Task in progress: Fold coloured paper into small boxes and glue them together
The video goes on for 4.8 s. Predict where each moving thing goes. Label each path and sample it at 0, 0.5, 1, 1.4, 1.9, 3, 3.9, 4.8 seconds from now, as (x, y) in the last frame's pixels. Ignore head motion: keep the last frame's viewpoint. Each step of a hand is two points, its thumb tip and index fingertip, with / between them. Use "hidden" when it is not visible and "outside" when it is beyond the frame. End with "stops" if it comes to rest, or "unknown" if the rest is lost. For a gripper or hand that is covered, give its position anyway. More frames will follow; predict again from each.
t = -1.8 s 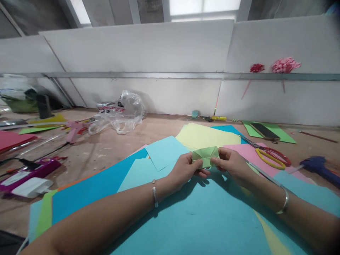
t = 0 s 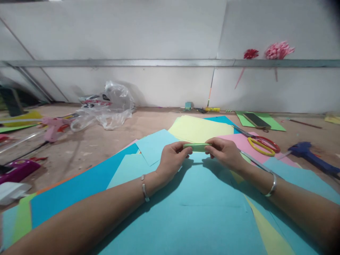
light green folded paper: (196, 147) (194, 151) (199, 157) (198, 160) (195, 152) (198, 155) (198, 161) (201, 163)
left hand: (193, 148)/(193, 147) (196, 152)/(194, 149) (201, 158)/(203, 157) (202, 160)/(207, 159) (196, 153)/(197, 152) (197, 154)/(196, 158) (191, 158)/(198, 159) (192, 165)/(201, 168)
right hand: (206, 147)/(205, 149) (203, 153)/(199, 154) (201, 157)/(194, 159) (203, 155)/(195, 157) (206, 151)/(198, 151) (201, 155)/(201, 153) (205, 155)/(208, 159) (213, 156)/(210, 160)

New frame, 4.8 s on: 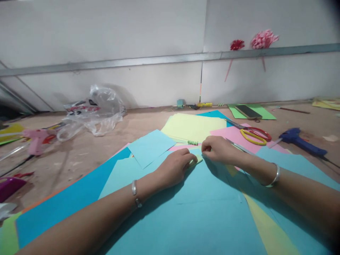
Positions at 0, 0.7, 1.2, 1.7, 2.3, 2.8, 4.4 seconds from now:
grey pen: (246, 152) (246, 152) (238, 139) (231, 148) (224, 156) (219, 160) (246, 153)
right hand: (207, 152)/(204, 156) (223, 120)/(223, 125) (239, 138)/(235, 142) (226, 151)/(218, 154) (219, 157)/(212, 160) (214, 160)/(207, 164) (210, 170)/(212, 176)

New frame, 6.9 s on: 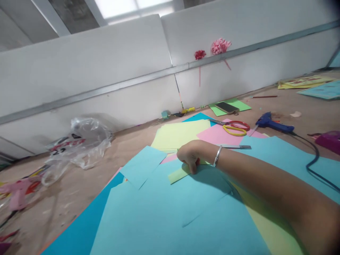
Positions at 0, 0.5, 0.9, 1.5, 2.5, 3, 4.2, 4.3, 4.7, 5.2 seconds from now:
light green folded paper: (182, 174) (182, 174) (181, 174) (182, 174) (174, 149) (160, 150) (165, 154) (165, 154) (166, 155) (164, 153)
right hand: (195, 174)/(196, 168) (196, 175)/(196, 167) (197, 176)/(194, 168) (197, 172)/(187, 162) (174, 146)/(186, 150) (162, 159)/(163, 154) (169, 144)/(167, 145) (169, 145)/(167, 145) (171, 151)/(166, 144) (173, 149)/(169, 144)

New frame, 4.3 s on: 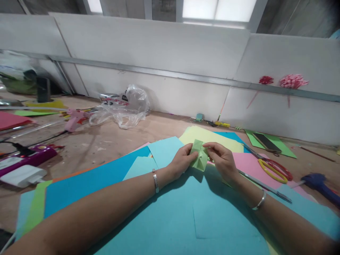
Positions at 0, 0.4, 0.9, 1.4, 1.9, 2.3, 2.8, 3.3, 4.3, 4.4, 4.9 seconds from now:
light green folded paper: (199, 155) (200, 156) (197, 153) (198, 153) (201, 157) (204, 157) (203, 161) (206, 169) (207, 162) stops
left hand: (203, 153)/(200, 152) (206, 160)/(201, 148) (194, 147)/(192, 152) (200, 150)/(197, 156) (198, 153)/(197, 156) (194, 155)/(197, 151) (198, 157)/(198, 154) (203, 161)/(200, 146) (194, 151)/(193, 155) (190, 148)/(190, 153) (193, 155)/(197, 152)
right hand: (208, 149)/(204, 148) (206, 155)/(203, 145) (208, 154)/(205, 147) (201, 154)/(201, 146) (209, 146)/(209, 150) (215, 143)/(215, 143) (206, 155)/(205, 153) (200, 163)/(202, 162) (207, 158)/(207, 155) stops

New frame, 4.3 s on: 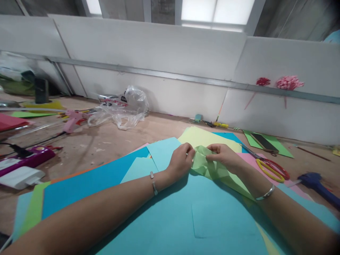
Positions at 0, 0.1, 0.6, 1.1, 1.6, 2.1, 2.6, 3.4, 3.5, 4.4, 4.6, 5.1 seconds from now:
light green folded paper: (206, 162) (206, 162) (205, 164) (203, 163) (205, 168) (204, 169) (204, 168) (200, 150) (200, 153) (202, 158) (204, 168) (205, 174)
left hand: (192, 151)/(192, 155) (189, 148)/(189, 154) (192, 155)/(196, 153) (190, 154)/(194, 155) (201, 162)/(200, 163) (200, 163)/(198, 165) (200, 160)/(198, 162) (198, 149)/(195, 154) (198, 151)/(196, 155) (197, 154)/(193, 160) (200, 166)/(196, 168) (205, 184)/(205, 166)
right hand: (205, 158)/(205, 155) (208, 158)/(208, 156) (207, 159)/(207, 155) (210, 157)/(209, 156) (218, 171)/(202, 153) (212, 159)/(216, 164) (207, 158)/(209, 161) (198, 157)/(201, 156) (201, 149)/(205, 152) (211, 139)/(212, 143) (207, 160)/(206, 156) (211, 171)/(214, 172)

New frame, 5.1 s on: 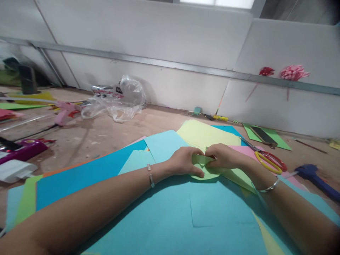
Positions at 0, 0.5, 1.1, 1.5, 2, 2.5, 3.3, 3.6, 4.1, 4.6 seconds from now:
light green folded paper: (203, 166) (204, 168) (204, 170) (206, 169) (207, 170) (206, 170) (200, 167) (200, 168) (199, 168) (207, 189)
left hand: (204, 176)/(204, 159) (196, 162)/(199, 165) (192, 167)/(204, 168) (193, 167)/(204, 168) (192, 167)/(204, 168) (191, 167)/(201, 167) (194, 163)/(190, 168) (193, 164)/(184, 169) (188, 157)/(179, 164) (186, 151)/(190, 157)
right hand: (210, 164)/(213, 165) (210, 162)/(206, 162) (223, 160)/(210, 163) (226, 164)/(212, 165) (229, 165)/(226, 168) (213, 163)/(213, 165) (215, 163)/(213, 164) (215, 163)/(213, 164) (213, 164)/(210, 163) (218, 181)/(204, 167)

